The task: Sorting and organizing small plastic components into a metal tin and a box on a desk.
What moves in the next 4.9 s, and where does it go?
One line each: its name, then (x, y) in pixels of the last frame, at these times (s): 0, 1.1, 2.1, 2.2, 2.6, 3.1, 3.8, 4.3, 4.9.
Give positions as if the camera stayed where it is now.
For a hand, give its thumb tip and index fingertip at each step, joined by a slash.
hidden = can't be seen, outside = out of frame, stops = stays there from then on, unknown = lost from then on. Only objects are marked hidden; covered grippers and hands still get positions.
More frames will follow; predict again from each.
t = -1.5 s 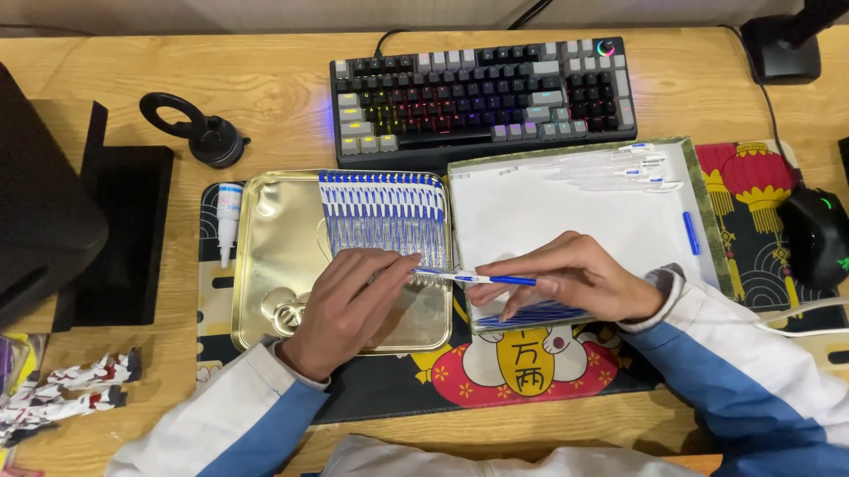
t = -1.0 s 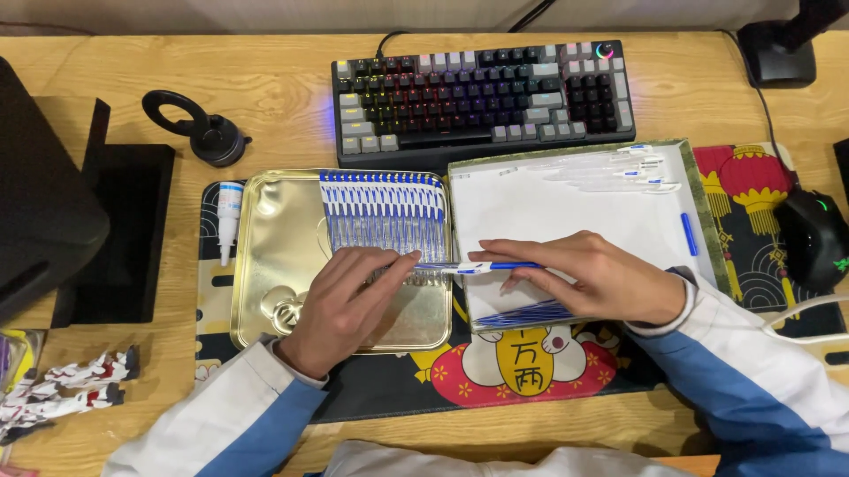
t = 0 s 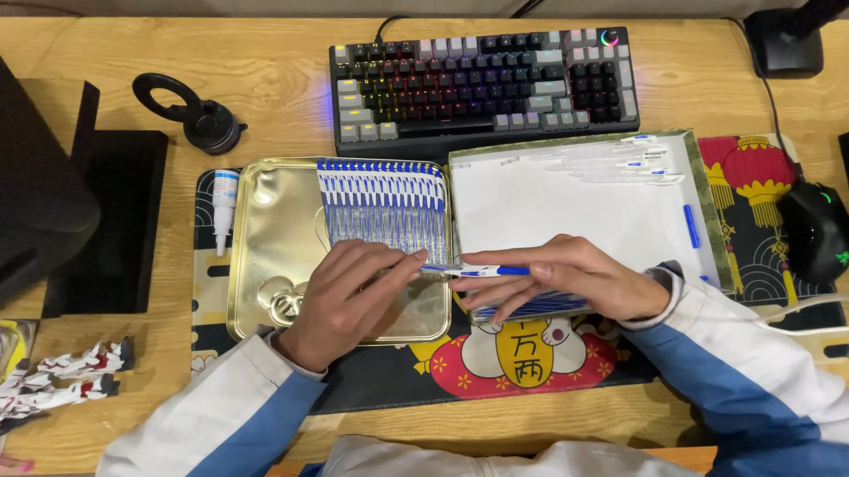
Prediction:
blue and white click pen: (451, 270) (440, 279) (438, 295) (437, 294) (449, 293) (349, 208) (307, 222) (310, 217) (319, 216)
left hand: (410, 275)/(426, 259) (407, 285)/(430, 267) (417, 297)/(437, 274) (418, 299)/(438, 276) (422, 299)/(441, 279) (355, 240)/(354, 192) (318, 230)/(312, 194) (318, 227)/(313, 196) (326, 230)/(318, 187)
right hand: (528, 271)/(460, 261) (479, 300)/(462, 270) (504, 303)/(448, 290) (497, 299)/(447, 288) (473, 296)/(458, 286) (528, 225)/(512, 153) (616, 200)/(620, 174) (638, 178)/(644, 145) (643, 174)/(642, 151)

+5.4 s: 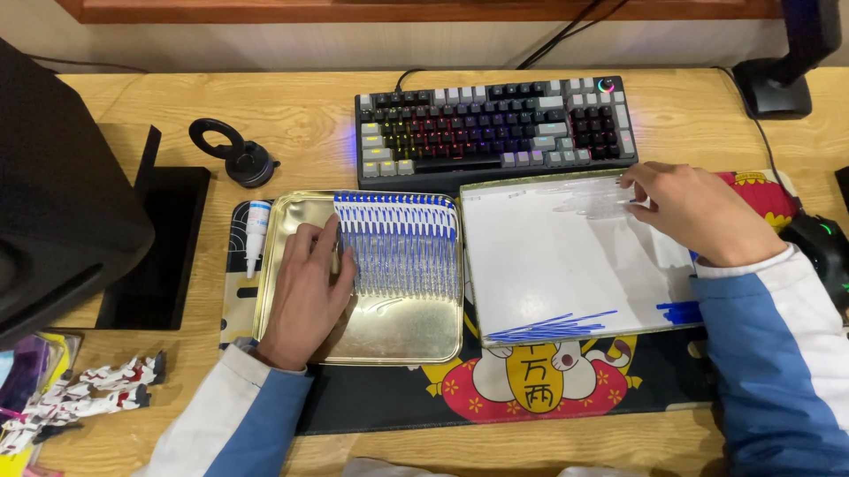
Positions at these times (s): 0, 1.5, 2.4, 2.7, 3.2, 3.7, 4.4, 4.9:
clear pen barrel with white clip: (604, 182) (467, 287) (467, 282) (467, 276) (463, 273) (454, 265) (446, 263) (446, 263)
left hand: (350, 252)/(338, 214) (437, 299)/(447, 270) (433, 298)/(444, 278) (429, 295)/(443, 277) (428, 293)/(436, 275) (420, 286)/(430, 269) stops
right hand: (629, 209)/(629, 189) (484, 292)/(473, 291) (483, 267)/(467, 212) (490, 263)/(472, 214) (510, 242)/(507, 236) (514, 232)/(507, 224) (518, 233)/(508, 226) (511, 234)/(501, 227)

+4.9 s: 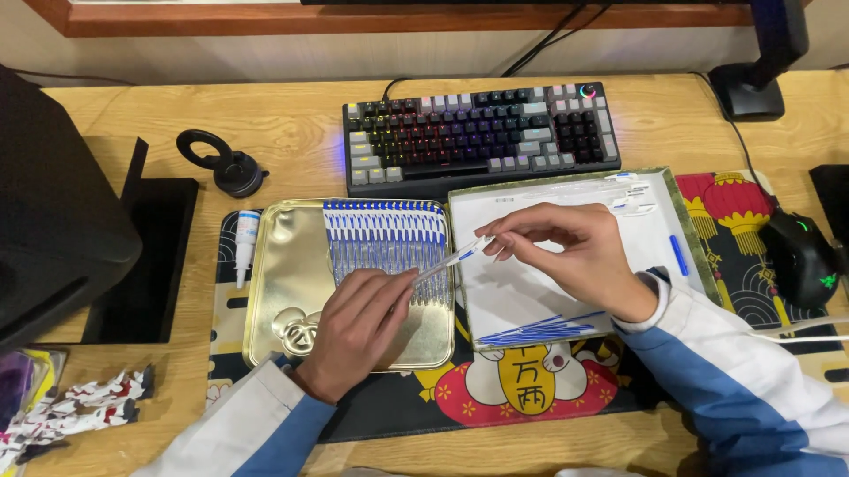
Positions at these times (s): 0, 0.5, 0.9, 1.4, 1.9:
thin blue ink refill: hidden hidden hidden (546, 319) (524, 260)
right hand: (499, 238)/(490, 232) (522, 283)/(509, 276) (537, 326)/(538, 316) (539, 331)/(540, 328) (562, 258)/(536, 281)

